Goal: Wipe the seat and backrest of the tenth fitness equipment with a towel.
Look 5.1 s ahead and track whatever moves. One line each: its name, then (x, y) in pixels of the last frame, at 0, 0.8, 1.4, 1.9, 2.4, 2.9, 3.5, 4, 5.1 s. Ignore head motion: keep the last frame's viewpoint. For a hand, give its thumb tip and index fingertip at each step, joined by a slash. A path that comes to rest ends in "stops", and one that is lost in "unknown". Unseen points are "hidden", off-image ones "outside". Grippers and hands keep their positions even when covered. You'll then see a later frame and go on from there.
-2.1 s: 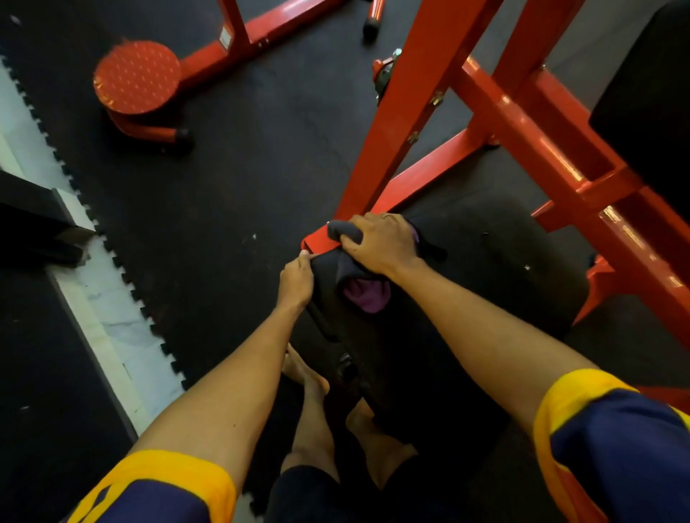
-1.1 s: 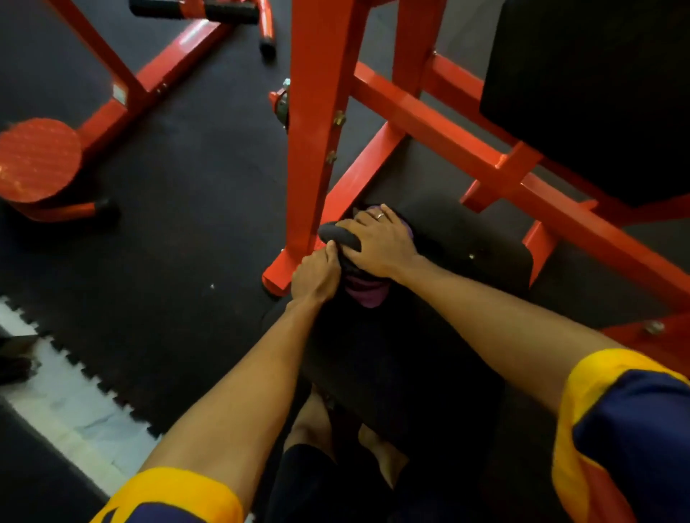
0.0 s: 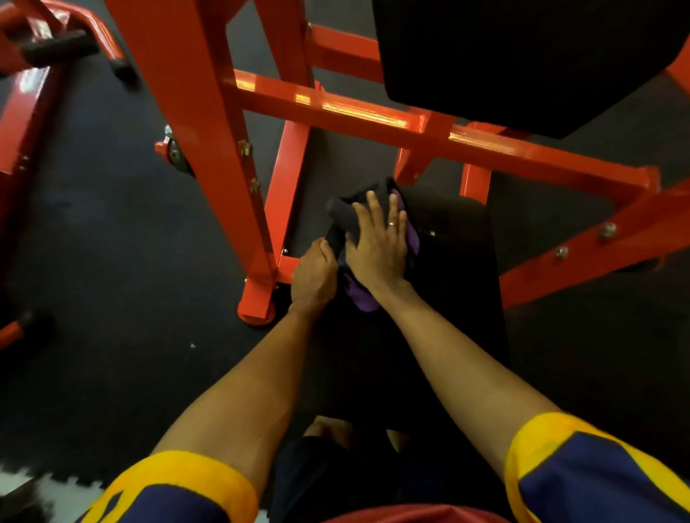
dark grey and purple towel: (371, 244) (441, 264) (466, 241) (468, 229) (444, 219) (446, 224) (420, 210) (464, 224) (468, 234)
left hand: (329, 256)/(326, 253) (350, 234)/(331, 221) (363, 228)/(333, 212) (366, 228)/(335, 211) (363, 228)/(333, 212) (366, 230)/(337, 212) (364, 230)/(333, 215) (363, 230)/(332, 215) (438, 225)/(431, 193)
right hand: (353, 237)/(358, 207) (435, 258)/(439, 223) (461, 238)/(484, 210) (484, 214)/(494, 216) (444, 188)/(460, 181) (442, 201)/(455, 187) (408, 185)/(417, 176) (468, 210)/(482, 207) (458, 215)/(480, 191)

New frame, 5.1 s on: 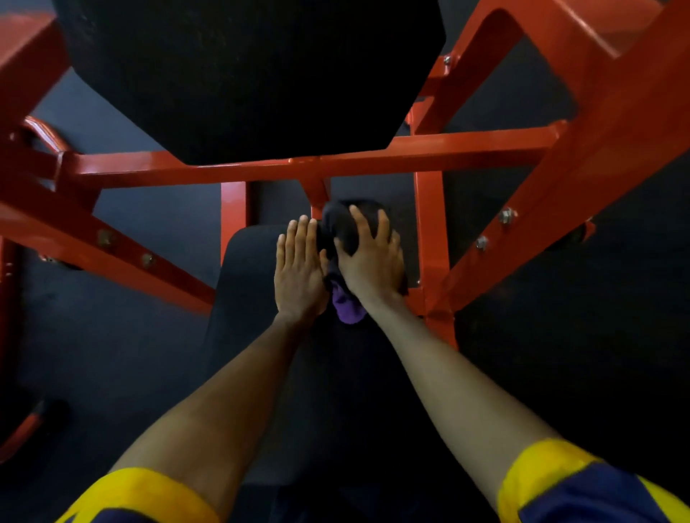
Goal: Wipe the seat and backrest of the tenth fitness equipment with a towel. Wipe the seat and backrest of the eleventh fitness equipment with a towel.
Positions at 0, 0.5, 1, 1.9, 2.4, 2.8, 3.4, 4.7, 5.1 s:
dark grey and purple towel: (354, 257) (324, 250) (252, 260) (236, 306) (236, 332) (216, 423) (154, 509) outside hidden
left hand: (323, 254)/(307, 223) (282, 265)/(252, 240) (237, 288)/(219, 283) (199, 344)/(212, 354) (180, 411)/(196, 414) (173, 446)/(200, 433) (119, 501)/(125, 487) outside unknown
right hand: (335, 242)/(356, 208) (287, 233)/(306, 210) (230, 276)/(224, 246) (198, 328)/(217, 299) (203, 344)/(206, 311) (197, 438)/(190, 396) (148, 493)/(158, 429) outside unknown

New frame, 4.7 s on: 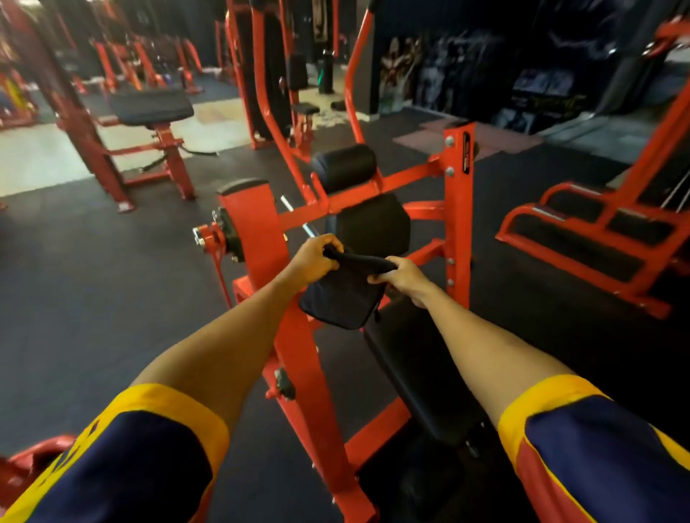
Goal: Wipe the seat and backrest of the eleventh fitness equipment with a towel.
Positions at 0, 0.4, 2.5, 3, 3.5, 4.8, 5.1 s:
dark grey and purple towel: (345, 288) (351, 215) (339, 169) (330, 168) (336, 164) (334, 170) (350, 161)
left hand: (328, 273)/(338, 257) (337, 190)/(339, 177) (334, 140)/(341, 144) (335, 145)/(341, 146) (333, 146)/(339, 147) (333, 145)/(332, 154) (334, 142)/(332, 152)
right hand: (372, 285)/(376, 273) (380, 205)/(392, 185) (348, 152)/(360, 145) (326, 154)/(341, 150) (335, 150)/(348, 148) (337, 148)/(350, 145) (349, 138)/(362, 140)

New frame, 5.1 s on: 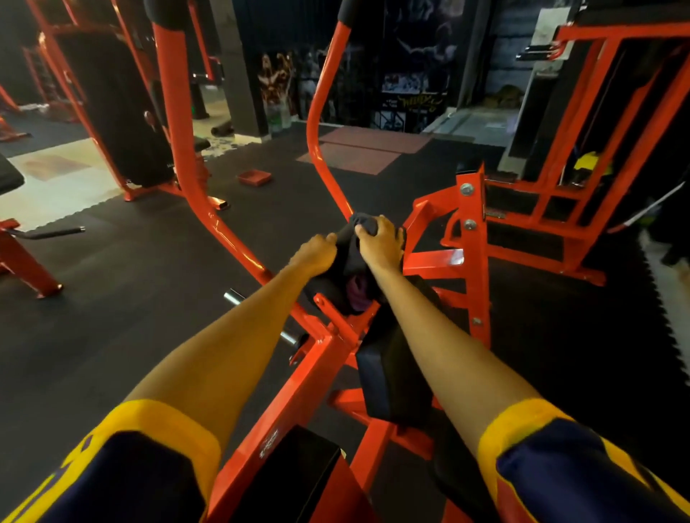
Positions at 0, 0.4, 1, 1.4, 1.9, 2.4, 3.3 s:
dark grey and purple towel: (362, 259) (368, 262) (355, 268) (366, 255) (365, 256) (378, 258) (353, 289)
left hand: (331, 237)/(324, 247) (347, 246)/(343, 234) (319, 245)/(318, 250) (316, 247)/(318, 252) (319, 250)/(317, 250) (323, 254)/(327, 238) (315, 250)/(319, 247)
right hand: (356, 226)/(369, 222) (367, 228)/(376, 231) (347, 234)/(358, 223) (356, 223)/(365, 217) (362, 220)/(368, 225) (371, 225)/(377, 229) (339, 264)/(340, 240)

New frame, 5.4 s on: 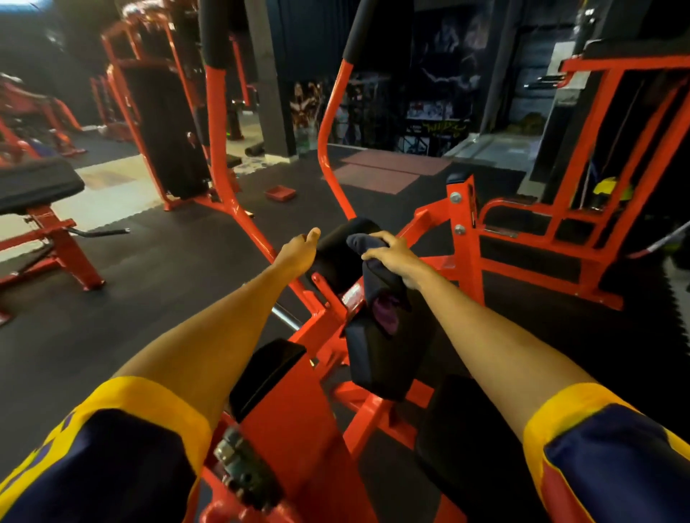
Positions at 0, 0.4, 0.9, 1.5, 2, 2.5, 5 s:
dark grey and purple towel: (379, 280) (406, 296) (419, 355) (383, 351) (386, 337) (397, 318) (408, 304)
right hand: (362, 256)/(366, 241) (380, 274)/(380, 255) (392, 343)/(384, 320) (366, 373)/(356, 353) (365, 314)/(368, 306) (375, 299)/(379, 294) (390, 287)/(392, 278)

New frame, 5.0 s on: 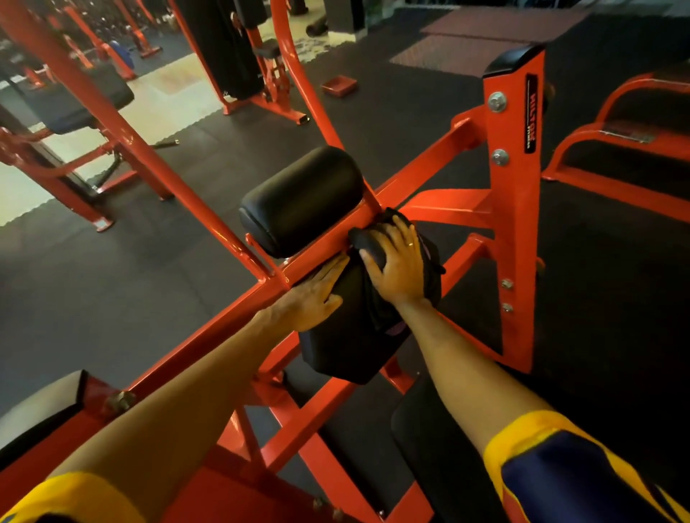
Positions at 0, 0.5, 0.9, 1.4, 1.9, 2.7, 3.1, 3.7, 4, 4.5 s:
dark grey and purple towel: (388, 272) (399, 261) (405, 257) (407, 265) (406, 286) (365, 330) (328, 345) (353, 370) (330, 353) (382, 328)
left hand: (334, 293)/(336, 262) (362, 271)/(361, 237) (368, 267)/(365, 243) (367, 264)/(363, 243) (361, 268)/(365, 242) (357, 267)/(363, 242) (344, 271)/(359, 249) (350, 276)/(358, 249) (349, 278)/(356, 248) (348, 281)/(358, 252)
right hand: (366, 247)/(375, 233) (380, 219)/(390, 222) (411, 207)/(414, 223) (415, 217)/(418, 229) (415, 243)/(427, 234) (352, 305)/(379, 285) (316, 323)/(344, 302) (369, 346)/(395, 347) (333, 322)/(362, 306) (391, 285)/(412, 278)

